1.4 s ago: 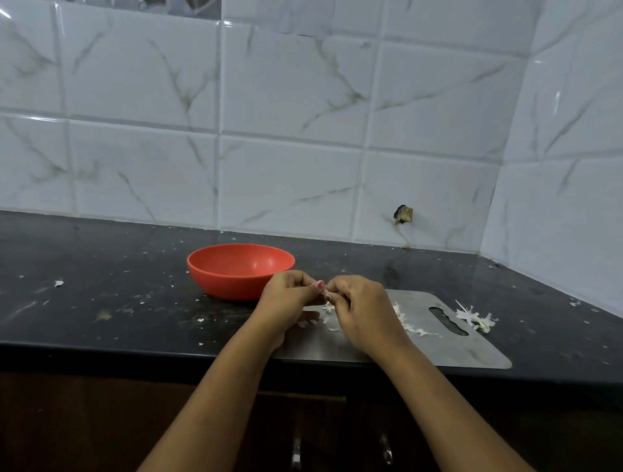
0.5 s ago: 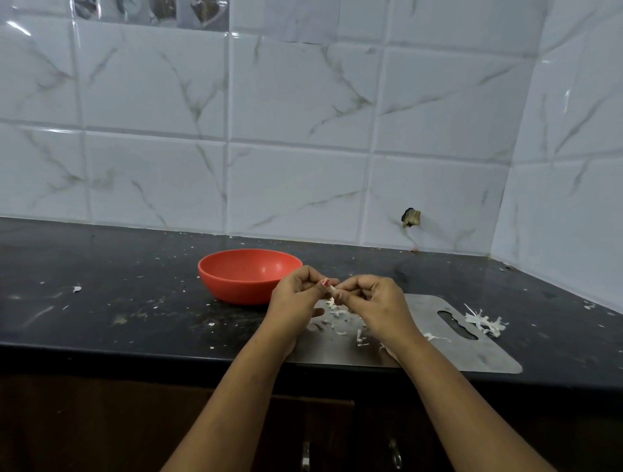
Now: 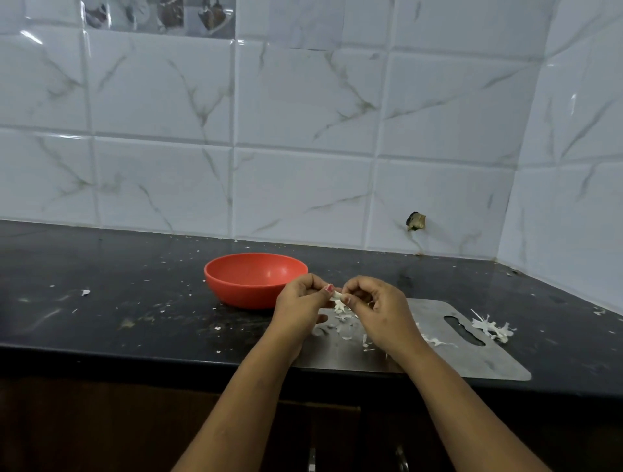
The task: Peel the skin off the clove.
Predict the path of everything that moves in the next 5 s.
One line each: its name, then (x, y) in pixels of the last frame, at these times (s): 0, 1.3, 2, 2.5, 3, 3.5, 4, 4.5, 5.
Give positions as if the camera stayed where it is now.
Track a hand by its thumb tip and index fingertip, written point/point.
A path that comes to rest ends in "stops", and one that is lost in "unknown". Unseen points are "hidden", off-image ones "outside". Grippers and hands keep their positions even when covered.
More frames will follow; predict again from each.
small garlic clove: (336, 294) (338, 293) (333, 298) (331, 298) (335, 298) (333, 298) (319, 286) (328, 290) (333, 296)
left hand: (333, 287)/(331, 293) (333, 288)/(336, 292) (326, 292)/(330, 295) (323, 293)/(328, 297) (329, 291)/(334, 296) (325, 290)/(329, 297) (314, 283)/(317, 287) (323, 287)/(327, 288) (329, 291)/(331, 292)

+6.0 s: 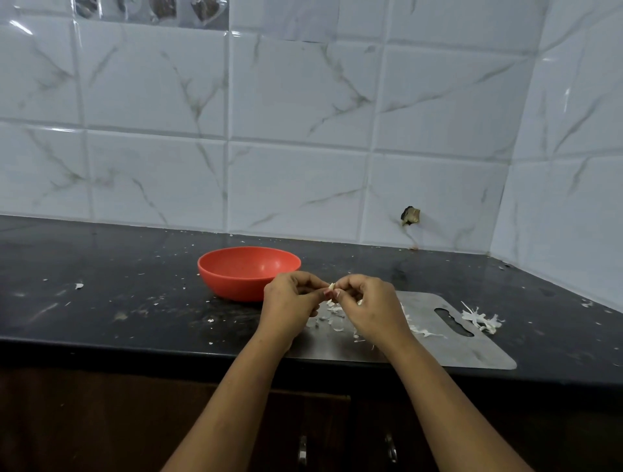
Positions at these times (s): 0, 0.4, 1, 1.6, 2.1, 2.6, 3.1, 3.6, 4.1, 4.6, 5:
small garlic clove: (331, 287) (329, 287) (329, 290) (329, 287) (320, 280) (322, 285) (320, 269) hidden hidden hidden hidden
left hand: (332, 291)/(331, 289) (328, 290)/(328, 288) (327, 295)/(326, 291) (324, 290)/(330, 286) (323, 281)/(329, 278) (318, 285)/(318, 285) (318, 269)/(317, 268) (258, 255)/(281, 256) (313, 294)/(320, 289) (320, 303)/(343, 294) (288, 305)/(317, 289)
right hand: (334, 291)/(328, 292) (334, 291)/(327, 293) (334, 295)/(327, 299) (331, 289)/(330, 294) (342, 285)/(337, 292) (342, 290)/(340, 291) (359, 274)/(351, 277) (333, 288)/(322, 292) (341, 292)/(344, 292) (360, 292)/(360, 292) (331, 317)/(322, 307)

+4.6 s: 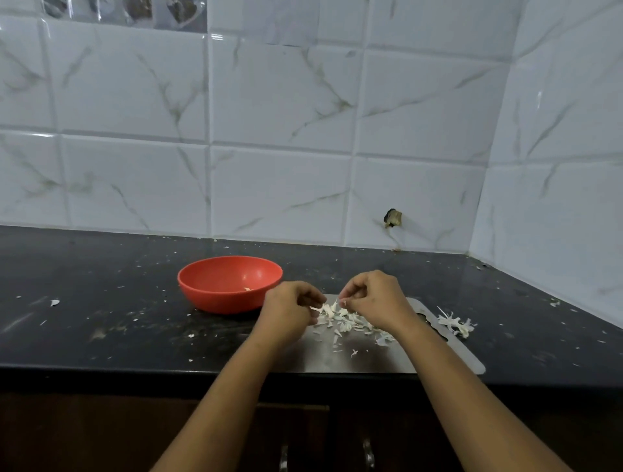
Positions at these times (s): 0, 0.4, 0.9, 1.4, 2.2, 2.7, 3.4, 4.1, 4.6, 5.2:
left hand: (300, 314)/(322, 305) (269, 317)/(297, 300) (285, 322)/(304, 311) (300, 328)/(316, 324) (300, 325)/(316, 324) (314, 323)/(316, 318) (304, 312)/(307, 313) (309, 317)/(316, 319) (314, 320)/(315, 324) (292, 307)/(295, 312)
right hand: (340, 302)/(340, 301) (312, 328)/(302, 318) (321, 328)/(317, 321) (322, 327)/(315, 326) (325, 321)/(317, 327) (323, 321)/(314, 318) (315, 313)/(311, 315) (317, 311)/(311, 310) (316, 312)/(309, 318) (312, 317)/(306, 321)

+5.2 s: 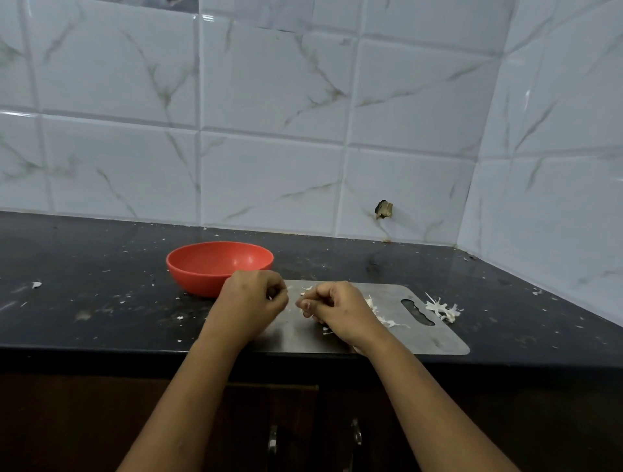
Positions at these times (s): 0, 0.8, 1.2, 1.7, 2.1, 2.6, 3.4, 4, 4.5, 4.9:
small garlic clove: (300, 304) (306, 295) (307, 298) (304, 296) stops
left hand: (283, 290)/(285, 295) (302, 290)/(306, 296) (302, 291)/(307, 294) (299, 291)/(298, 291) (298, 291)/(298, 295) (294, 295)/(300, 290) (298, 298)/(300, 293) (298, 297)/(301, 291) (295, 298)/(301, 295) (293, 297)/(296, 293)
right hand: (303, 300)/(297, 304) (308, 294)/(304, 298) (311, 297)/(300, 305) (306, 300)/(302, 311) (304, 298)/(306, 311) (308, 296)/(299, 303) (304, 292)/(300, 297) (311, 293)/(307, 302) (322, 284)/(309, 292) (324, 293)/(311, 291)

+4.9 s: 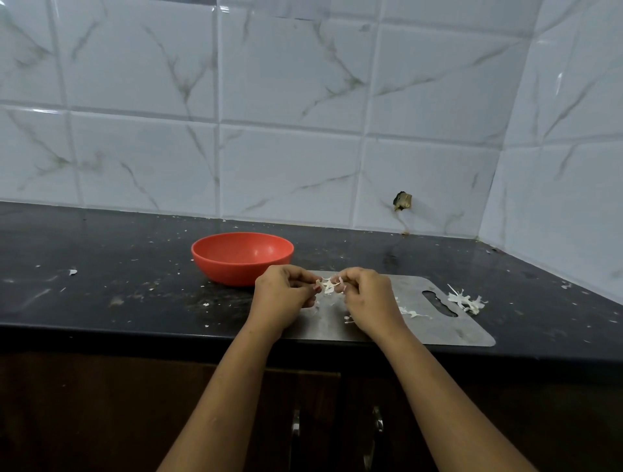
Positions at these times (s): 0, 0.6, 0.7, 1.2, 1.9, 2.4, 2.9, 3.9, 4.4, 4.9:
left hand: (314, 286)/(317, 282) (321, 286)/(317, 282) (323, 286)/(318, 283) (321, 281)/(322, 283) (325, 283)/(325, 283) (324, 284)/(326, 286) (322, 282)/(324, 284) (321, 283)/(328, 281) (315, 278)/(325, 277) (325, 278)/(325, 276)
right hand: (344, 283)/(331, 280) (340, 283)/(326, 278) (343, 281)/(326, 278) (329, 279)/(323, 282) (331, 283)/(323, 288) (333, 284)/(323, 289) (330, 283)/(322, 287) (329, 283)/(328, 290) (329, 277)/(325, 283) (328, 278)/(323, 283)

